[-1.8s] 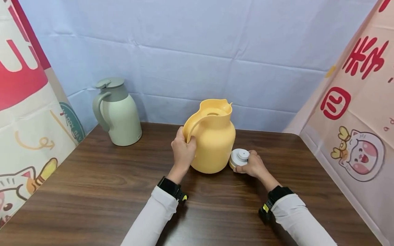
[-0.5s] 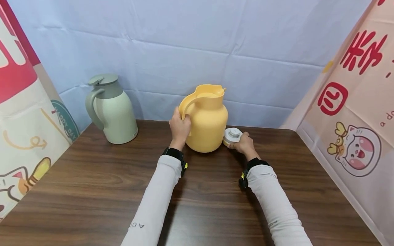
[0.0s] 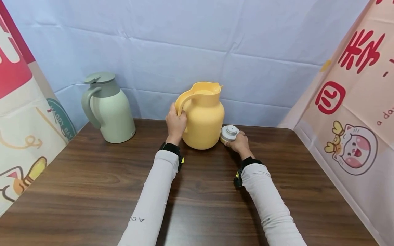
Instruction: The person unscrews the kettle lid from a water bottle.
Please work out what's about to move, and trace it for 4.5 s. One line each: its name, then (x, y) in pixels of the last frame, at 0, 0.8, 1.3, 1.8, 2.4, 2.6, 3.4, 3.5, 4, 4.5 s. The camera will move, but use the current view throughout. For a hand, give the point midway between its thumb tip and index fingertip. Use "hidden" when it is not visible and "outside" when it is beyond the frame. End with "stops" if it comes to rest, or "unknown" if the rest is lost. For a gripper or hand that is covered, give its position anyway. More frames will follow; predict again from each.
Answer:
left hand: (186, 109) (187, 110) (189, 117) (185, 125) (172, 137) (165, 139) (135, 135) (131, 133) (108, 126) (96, 114)
right hand: (238, 138) (240, 136) (237, 134) (234, 135) (221, 145) (215, 147) (194, 158) (191, 159) (179, 160) (168, 162)

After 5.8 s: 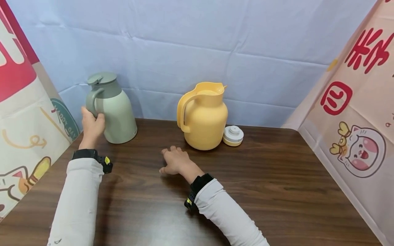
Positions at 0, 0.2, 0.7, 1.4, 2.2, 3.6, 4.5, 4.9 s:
green thermos jug: (115, 113) (114, 114) (118, 118) (122, 126) (145, 140) (181, 156) (201, 157) (201, 157)
green lid with white stopper: (102, 78) (102, 79) (107, 83) (114, 90) (140, 104) (182, 118) (206, 119) (206, 119)
left hand: (101, 110) (103, 112) (103, 119) (106, 127) (121, 139) (156, 150) (179, 151) (181, 152)
right hand: (165, 160) (166, 161) (172, 161) (178, 165) (194, 170) (222, 169) (231, 173) (232, 176)

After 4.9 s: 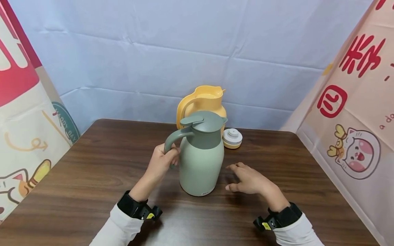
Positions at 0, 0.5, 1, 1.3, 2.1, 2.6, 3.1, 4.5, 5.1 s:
right hand: (231, 177) (229, 176) (229, 153) (229, 141) (216, 120) (201, 122) (198, 128) (204, 135) (215, 132)

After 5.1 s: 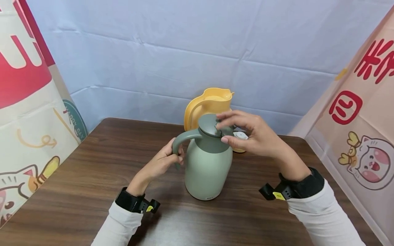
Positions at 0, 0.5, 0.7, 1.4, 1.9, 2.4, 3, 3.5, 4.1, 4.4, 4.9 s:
right hand: (226, 135) (234, 134) (237, 132) (236, 115) (224, 110) (215, 110) (213, 110) (199, 118) (200, 124) (202, 123) (213, 126)

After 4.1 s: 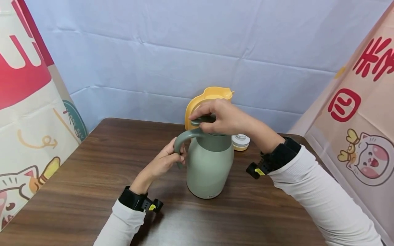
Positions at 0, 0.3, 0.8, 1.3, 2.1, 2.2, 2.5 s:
right hand: (200, 123) (203, 122) (213, 125) (213, 123) (213, 125) (214, 125) (214, 122)

